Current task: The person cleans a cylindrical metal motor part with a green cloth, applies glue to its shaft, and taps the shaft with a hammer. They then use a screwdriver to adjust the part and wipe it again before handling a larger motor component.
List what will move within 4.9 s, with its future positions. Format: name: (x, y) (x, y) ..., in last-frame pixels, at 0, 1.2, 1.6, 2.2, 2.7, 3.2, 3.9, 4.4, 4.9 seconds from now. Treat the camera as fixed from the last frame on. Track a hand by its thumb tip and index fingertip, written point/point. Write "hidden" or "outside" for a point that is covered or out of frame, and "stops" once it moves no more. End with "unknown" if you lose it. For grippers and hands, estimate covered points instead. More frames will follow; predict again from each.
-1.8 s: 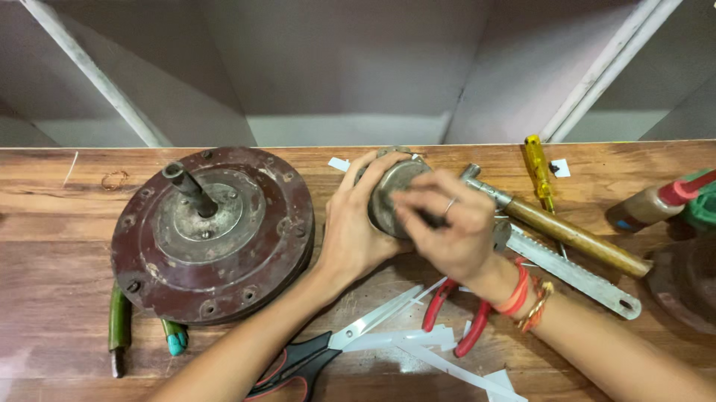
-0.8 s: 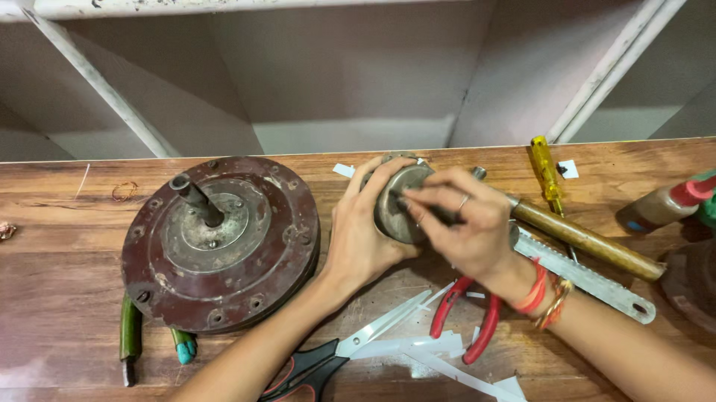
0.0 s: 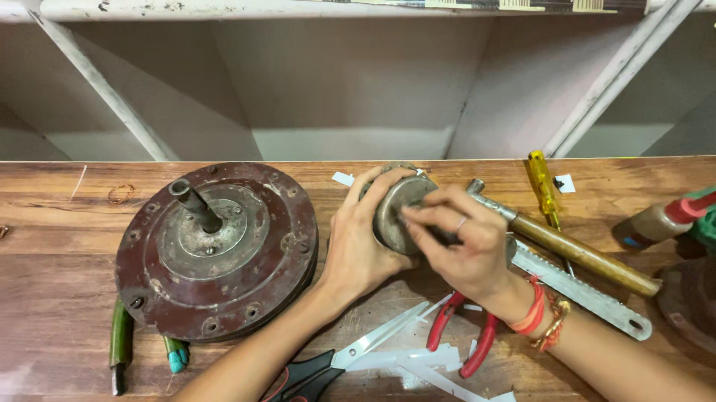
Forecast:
dark sandpaper strip: (445, 234) (442, 238) (440, 234) (441, 237) (443, 234) (440, 253) (437, 251) (441, 220) (435, 255)
left hand: (416, 254)/(406, 173) (414, 260)/(409, 176) (415, 252)/(410, 173) (410, 248)/(406, 175) (414, 248)/(409, 174) (412, 237)/(410, 170) (411, 236)/(406, 171) (411, 252)/(405, 174) (410, 237)/(405, 171)
right hand: (412, 222)/(411, 206) (413, 213)/(411, 201) (410, 222)/(407, 207) (408, 223)/(407, 209) (409, 220)/(408, 209) (404, 238)/(399, 229) (401, 237)/(402, 227) (410, 207)/(410, 192) (402, 240)/(401, 231)

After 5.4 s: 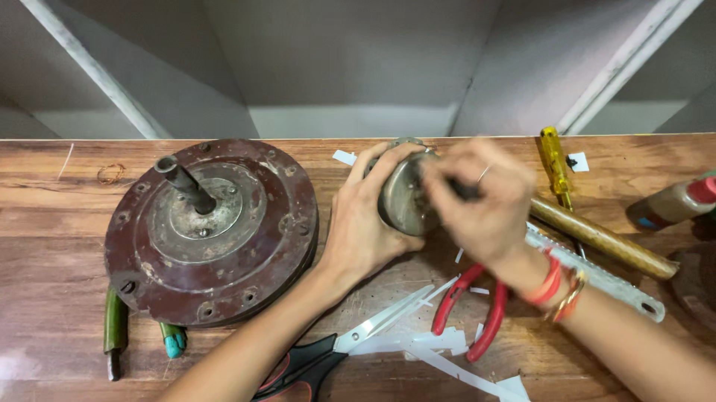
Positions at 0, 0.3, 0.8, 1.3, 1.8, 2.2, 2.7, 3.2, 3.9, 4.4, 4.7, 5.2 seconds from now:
dark sandpaper strip: (462, 189) (460, 194) (481, 182) (461, 186) (473, 181) (456, 186) (480, 179) (477, 176) (480, 182) (471, 191) (470, 190) (482, 192)
right hand: (429, 169)/(437, 166) (427, 181)/(429, 168) (444, 162)/(443, 148) (431, 173)/(426, 161) (436, 162)/(431, 151) (421, 174)/(420, 162) (443, 158)/(440, 144) (441, 160)/(440, 146) (441, 164)/(442, 148) (437, 177)/(432, 164) (440, 181)/(431, 166) (443, 178)/(440, 167)

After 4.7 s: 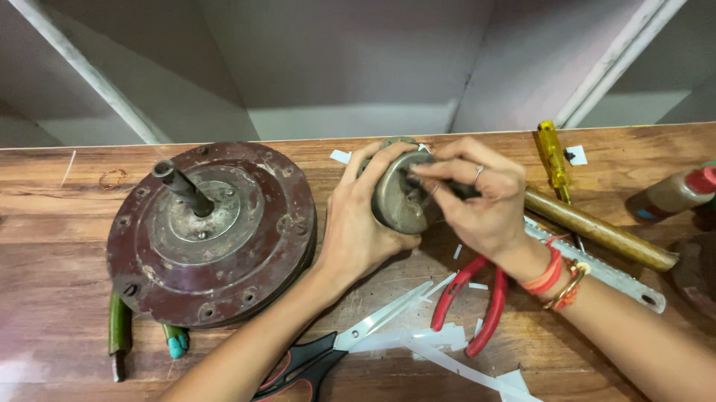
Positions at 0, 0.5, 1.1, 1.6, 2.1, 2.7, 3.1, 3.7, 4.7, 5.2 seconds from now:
dark sandpaper strip: (461, 189) (473, 190) (462, 206) (466, 210) (462, 197) (447, 209) (445, 211) (466, 197) stops
right hand: (432, 180)/(422, 166) (435, 178)/(432, 166) (425, 193)/(428, 183) (428, 198)/(429, 187) (420, 201)/(435, 164) (413, 232)/(410, 146) (416, 233)/(417, 148) (429, 225)/(413, 146) stops

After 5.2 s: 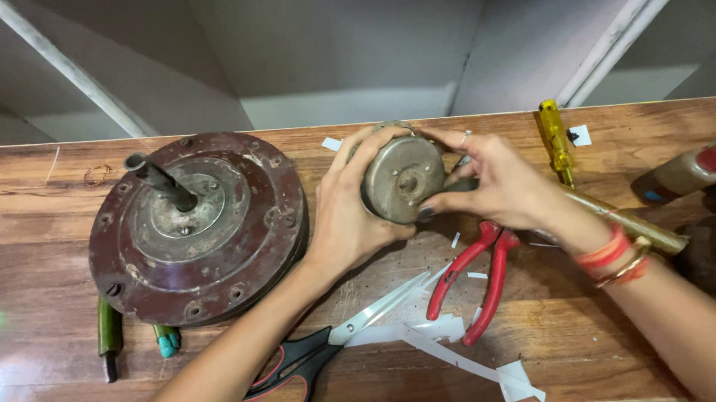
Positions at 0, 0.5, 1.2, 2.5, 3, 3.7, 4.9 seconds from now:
dark sandpaper strip: (460, 186) (445, 196) (447, 197) (450, 193) (462, 187) (456, 191) (467, 187)
left hand: (410, 230)/(400, 136) (422, 219)/(401, 129) (415, 224)/(402, 132) (411, 224)/(399, 132) (408, 229)/(398, 134) stops

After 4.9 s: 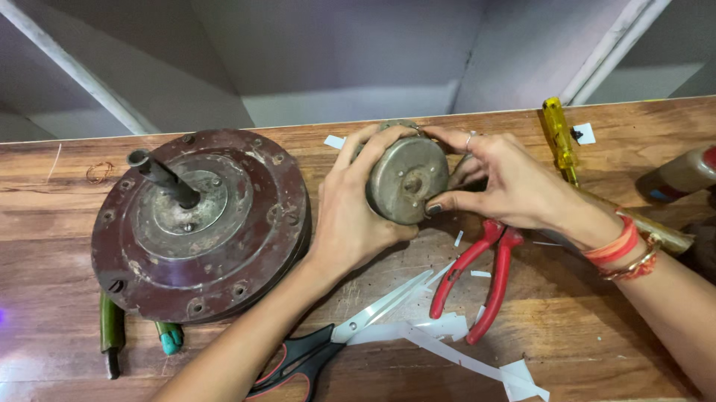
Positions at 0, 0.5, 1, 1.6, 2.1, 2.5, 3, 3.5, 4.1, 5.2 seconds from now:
cylindrical metal motor part: (406, 176) (402, 176) (402, 175) (398, 174) (394, 175) (394, 174) (386, 168) (391, 172) (395, 173) (396, 179)
dark sandpaper strip: (470, 186) (465, 187) (449, 200) (448, 193) (447, 202) (473, 202) (498, 199) (496, 207) stops
left hand: (412, 230)/(405, 136) (410, 228)/(403, 135) (413, 225)/(400, 133) (412, 217)/(410, 132) (406, 216)/(409, 135) (412, 212)/(403, 136) (414, 208)/(362, 117) (416, 215)/(374, 121) (419, 216)/(377, 120) (420, 222)/(381, 125)
right hand: (433, 206)/(416, 122) (424, 208)/(408, 122) (418, 219)/(415, 128) (417, 207)/(424, 147) (411, 216)/(427, 136) (448, 187)/(425, 139) (466, 127)/(442, 143) (529, 122)/(493, 105) (463, 149)/(460, 117) (521, 142)/(525, 86)

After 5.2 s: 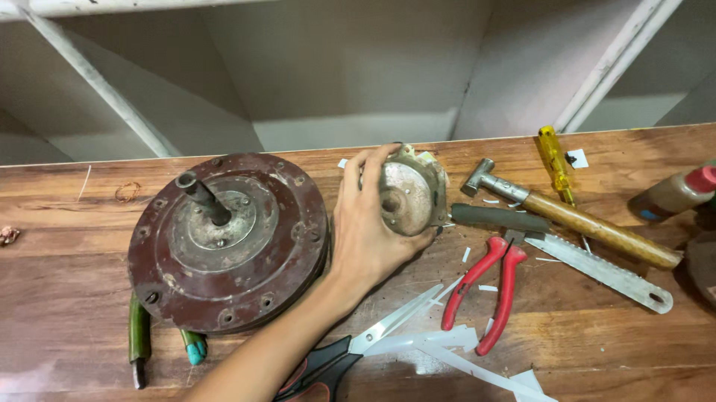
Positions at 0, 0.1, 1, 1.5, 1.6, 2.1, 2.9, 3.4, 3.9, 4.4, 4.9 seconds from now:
green cloth: (709, 210) (709, 210) (691, 129) (450, 201) (461, 215) (449, 200) (444, 234) (438, 209) (530, 182) (454, 191) (478, 191)
left hand: (428, 232)/(394, 144) (427, 233)/(393, 145) (427, 235)/(394, 153) (421, 237)/(392, 158) (424, 222)/(398, 157) (422, 236)/(403, 162) (398, 210)/(386, 132) (425, 220)/(371, 127) (427, 231)/(385, 149) (433, 238)/(396, 152) (430, 236)/(401, 153)
right hand: (519, 161)/(522, 112) (513, 167)/(515, 117) (484, 202)/(486, 128) (442, 261)/(430, 223) (443, 277)/(445, 244) (437, 255)/(433, 216) (449, 280)/(444, 252) (450, 257)/(425, 227) (559, 182)/(539, 166) (457, 217)/(451, 170) (473, 183)/(470, 172)

